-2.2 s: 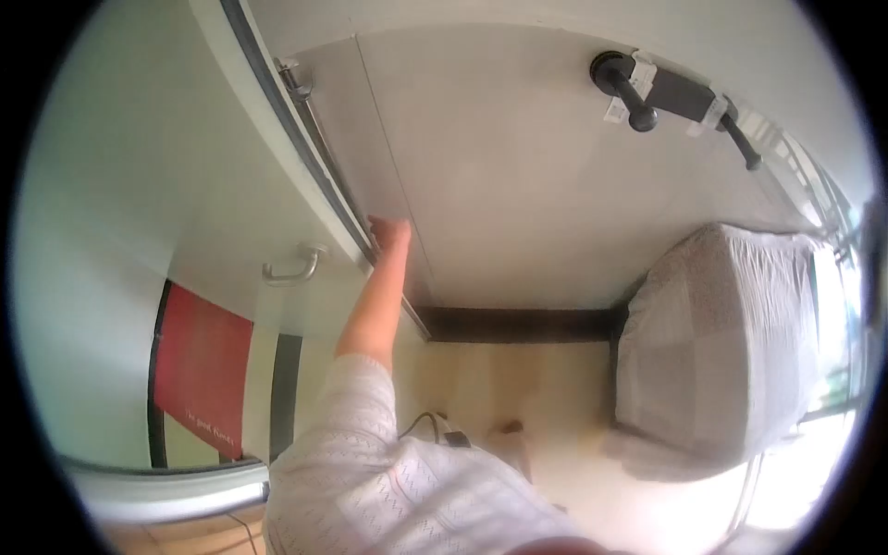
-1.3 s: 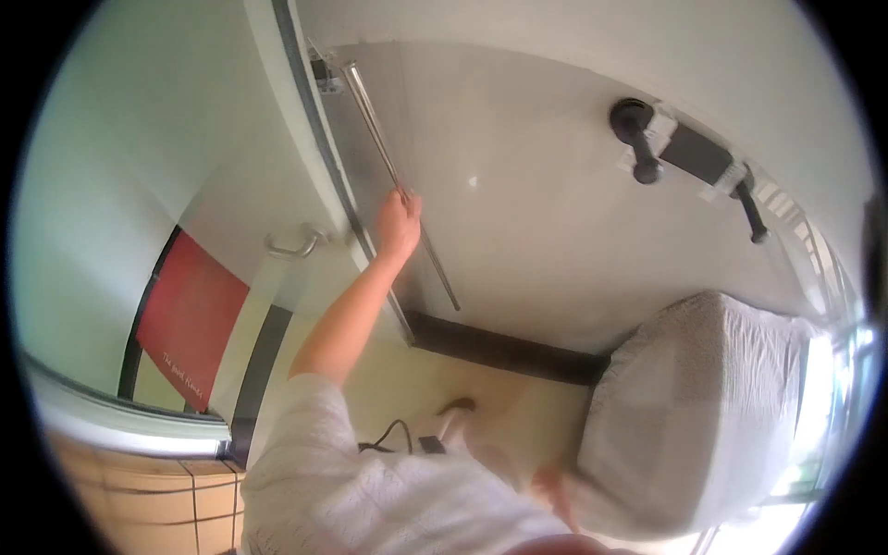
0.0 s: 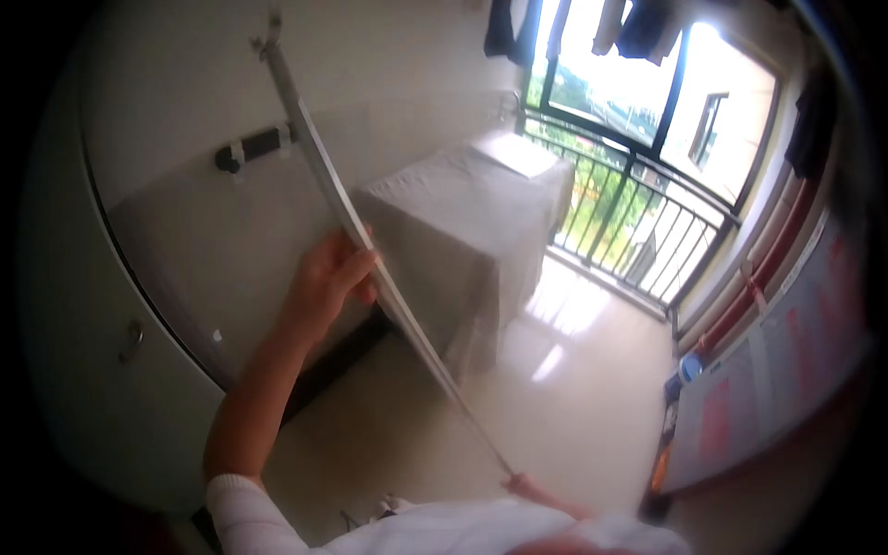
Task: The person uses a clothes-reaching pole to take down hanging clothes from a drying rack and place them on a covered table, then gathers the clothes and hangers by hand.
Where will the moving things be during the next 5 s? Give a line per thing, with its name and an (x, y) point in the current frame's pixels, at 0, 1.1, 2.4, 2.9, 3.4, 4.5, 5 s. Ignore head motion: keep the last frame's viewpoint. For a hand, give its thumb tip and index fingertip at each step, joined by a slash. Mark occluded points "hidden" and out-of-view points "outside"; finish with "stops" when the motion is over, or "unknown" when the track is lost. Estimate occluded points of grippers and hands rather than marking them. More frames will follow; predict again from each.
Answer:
metal clothes-reaching pole: (377, 271) (589, 141) (565, 22) (566, 21) (561, 17) (585, 106) (647, 153)
black trousers on a hanger: (511, 31) (511, 31) (511, 31) (511, 31) (521, 10) (522, 112) (592, 140)
left hand: (372, 252)/(375, 245) (549, 168)/(547, 126) (481, 197)/(479, 195) (476, 216)/(476, 215) (478, 214)/(478, 213) (517, 128)/(489, 109) (618, 109)/(602, 95)
right hand: (500, 485)/(510, 491) (592, 260)/(595, 274) (566, 39)/(564, 46) (568, 41)/(567, 48) (559, 27)/(559, 34) (577, 131)/(579, 135) (635, 210)/(637, 215)

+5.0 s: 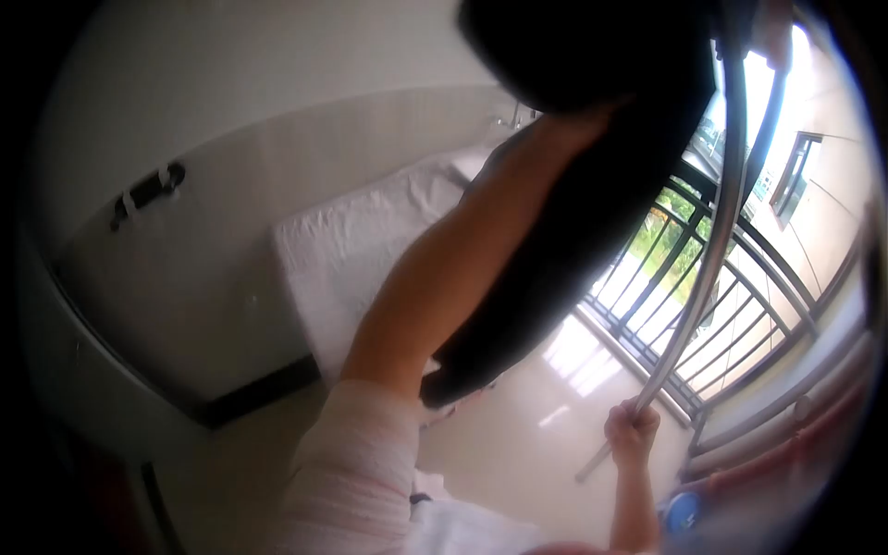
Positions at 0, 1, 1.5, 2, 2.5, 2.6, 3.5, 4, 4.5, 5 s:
metal clothes-reaching pole: (715, 257) (409, 327) (428, 356) (490, 391) (442, 298) (463, 276) (697, 157) outside outside outside
black trousers on a hanger: (583, 194) (382, 330) (384, 336) (387, 321) stops
left hand: (635, 112)/(597, 71) (391, 371)/(409, 364) (366, 394)/(380, 398) (337, 409)/(330, 407) (478, 374)/(483, 377) (484, 341)/(488, 349) (491, 327)/(500, 307) (410, 318)/(414, 313) stops
right hand: (617, 410)/(620, 417) (471, 424)/(487, 431) (499, 459)/(509, 465) (518, 420)/(527, 419) (492, 457)/(500, 459) (502, 481)/(509, 486) (650, 303)/(647, 317) (652, 44)/(644, 55) outside/(618, 4) outside

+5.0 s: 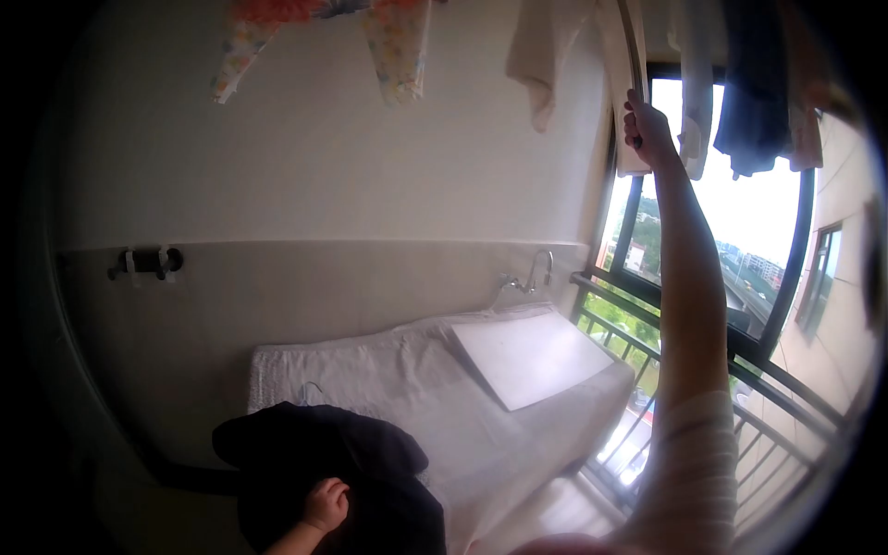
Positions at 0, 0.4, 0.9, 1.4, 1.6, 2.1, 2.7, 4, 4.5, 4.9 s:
metal clothes-reaching pole: (633, 49) (623, 112) (652, 376) (590, 537) outside (400, 551) (410, 554) (850, 345) (762, 51) (723, 71)
cream trousers on a hanger: (576, 55) (515, 63) (452, 328) outside outside (292, 539) (329, 511) (333, 503) stops
left hand: (344, 495)/(346, 489) (341, 496)/(343, 487) (315, 412)/(294, 354) outside outside (205, 506)/(217, 501) (259, 435)/(257, 428) outside (392, 507)/(398, 501) (374, 500)/(381, 494)
right hand: (628, 92)/(627, 109) (582, 225)/(584, 246) (627, 365)/(629, 406) outside outside outside outside outside (773, 154)/(762, 167) (727, 164)/(715, 168)

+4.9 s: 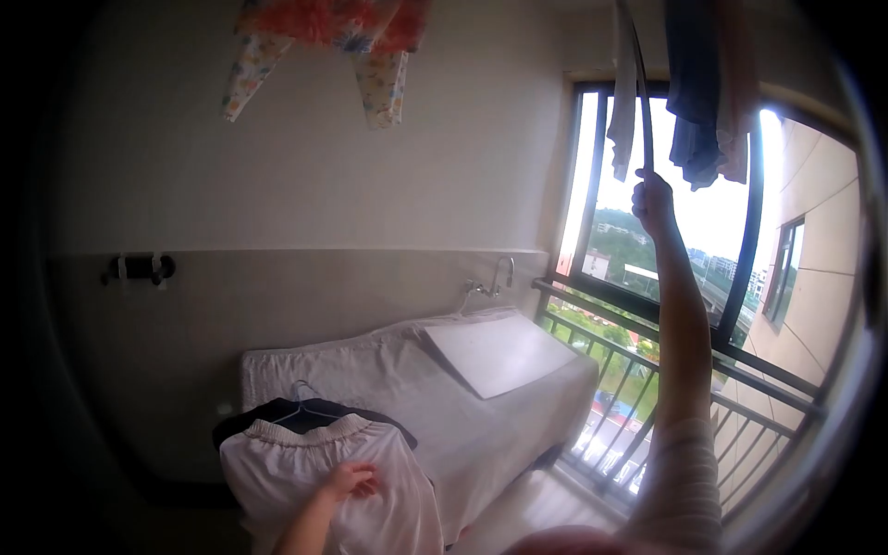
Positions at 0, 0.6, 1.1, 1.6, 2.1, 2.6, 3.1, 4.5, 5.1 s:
metal clothes-reaching pole: (644, 97) (633, 78) (631, 68) (626, 69) (630, 65) (627, 70) hidden (479, 535) (347, 497)
white T-shirt on a hanger: (623, 90) (609, 92) (584, 77) (577, 73) (581, 75) (598, 81) (610, 310) (389, 523) (327, 496)
left hand: (370, 475)/(376, 471) (370, 475)/(375, 472) (370, 474)/(375, 472) (369, 474)/(375, 473) (369, 473)/(375, 472) (369, 473)/(374, 471) (493, 427)/(474, 363) outside (238, 438)/(242, 433)
right hand: (646, 169)/(637, 173) (635, 141)/(627, 151) (639, 132)/(634, 146) (635, 127)/(626, 136) (644, 129)/(630, 135) (628, 122)/(616, 124) (594, 280)/(592, 301) outside outside

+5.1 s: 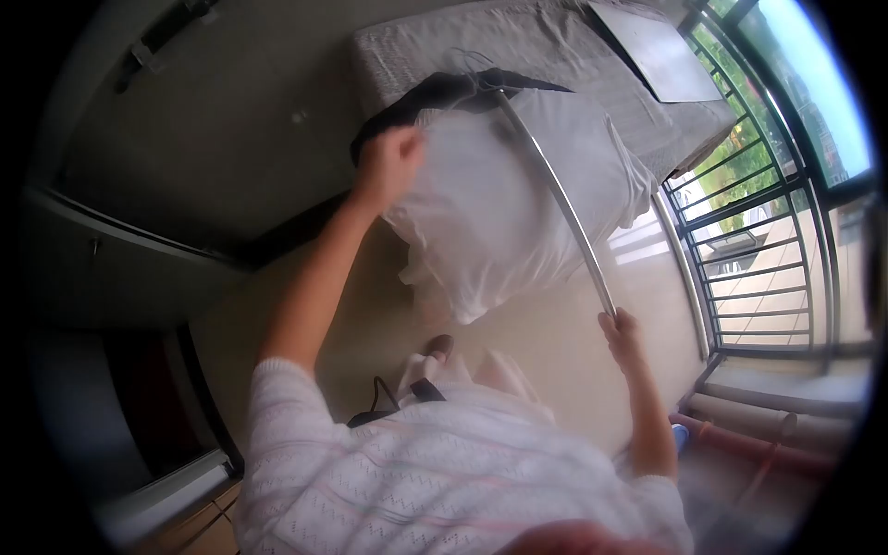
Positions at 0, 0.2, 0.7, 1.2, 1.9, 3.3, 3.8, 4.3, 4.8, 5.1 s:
metal clothes-reaching pole: (566, 208) (580, 216) (683, 268) (683, 301) (595, 279) hidden hidden hidden hidden hidden
white T-shirt on a hanger: (513, 201) (518, 196) (540, 188) (536, 145) (510, 154) stops
left hand: (421, 148)/(422, 138) (454, 110)/(447, 97) (533, 92)/(527, 94) (470, 14)/(469, 21) (569, 253)/(578, 251) unknown
right hand: (602, 314)/(611, 330) (615, 325)/(624, 341) (652, 361)/(645, 375) (647, 367)/(637, 382) (554, 393)/(550, 404) (666, 540)/(657, 543) (734, 524)/(723, 522) (782, 456)/(766, 452) unknown

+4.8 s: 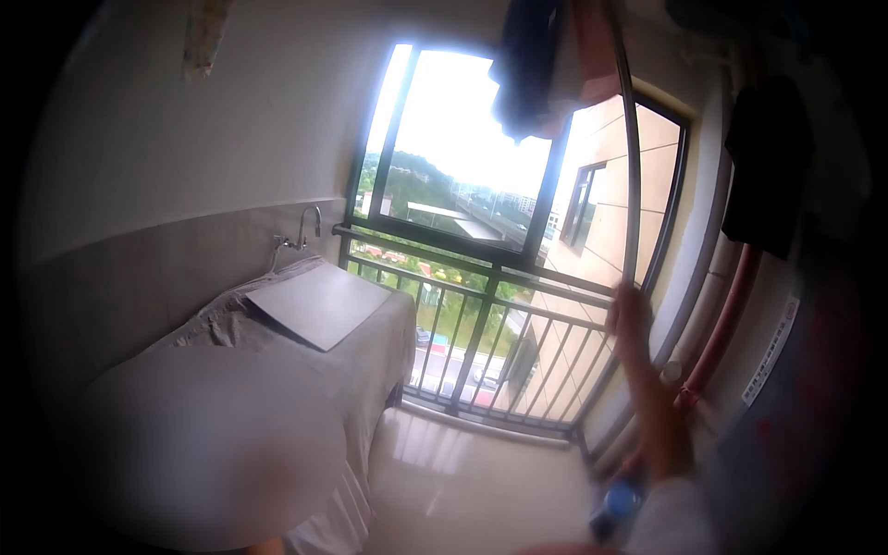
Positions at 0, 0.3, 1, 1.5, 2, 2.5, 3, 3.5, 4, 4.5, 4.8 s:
metal clothes-reaching pole: (633, 160) (641, 199) (604, 126) (577, 83) (561, 137) (561, 143) (565, 131) (559, 140) (560, 82) (548, 66) (535, 76)
right hand: (625, 281)/(613, 296) (591, 390)/(581, 407) (551, 105)/(548, 123) (577, 125)/(573, 145) (556, 147)/(554, 169) (554, 164)/(552, 186) (556, 146)/(561, 166) (549, 167)/(554, 184) (554, 123)/(560, 141) (536, 107)/(546, 122) (529, 122)/(522, 145)

